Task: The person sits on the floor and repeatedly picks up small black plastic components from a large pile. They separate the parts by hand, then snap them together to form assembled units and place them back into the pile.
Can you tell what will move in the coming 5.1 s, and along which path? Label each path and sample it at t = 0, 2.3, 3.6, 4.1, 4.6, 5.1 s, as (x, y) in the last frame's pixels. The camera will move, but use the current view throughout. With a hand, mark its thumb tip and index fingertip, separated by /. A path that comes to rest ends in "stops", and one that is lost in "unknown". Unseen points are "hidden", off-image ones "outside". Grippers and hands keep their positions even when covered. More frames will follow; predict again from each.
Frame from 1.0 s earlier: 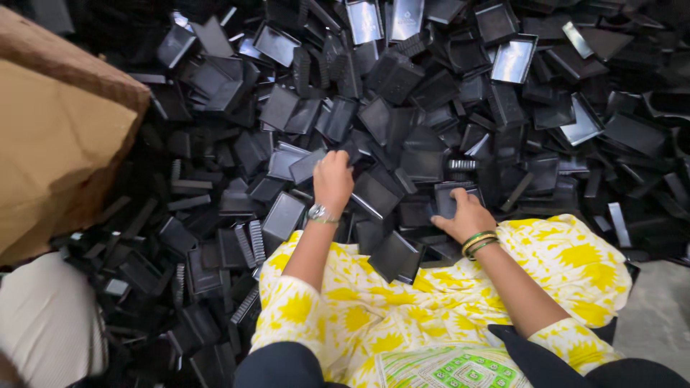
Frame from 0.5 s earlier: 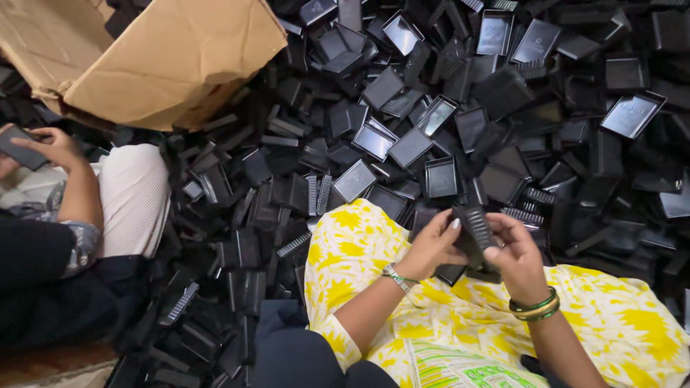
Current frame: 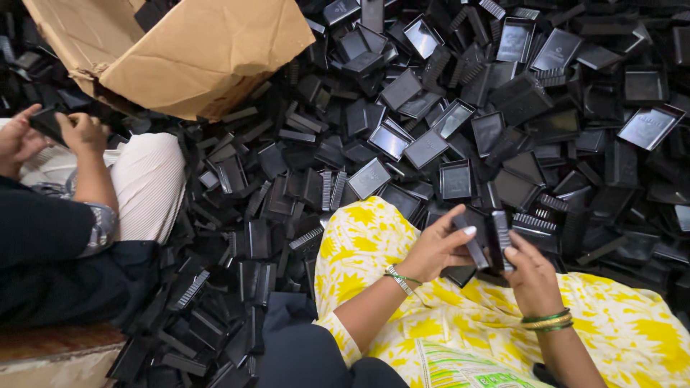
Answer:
black plastic case half: hidden hidden (443, 169) (488, 251) (472, 247) (480, 266)
black plastic case lid: hidden hidden (511, 212) (506, 240) (490, 240) (494, 253)
left hand: (469, 237)/(468, 213) (433, 211)/(434, 201) (437, 181)/(429, 171) (478, 225)/(483, 238) (477, 243)/(469, 217) (472, 236)/(476, 232)
right hand: (511, 254)/(502, 235) (586, 277)/(585, 271) (526, 215)/(525, 209) (517, 233)/(510, 226) (499, 254)/(491, 234) (512, 269)/(504, 259)

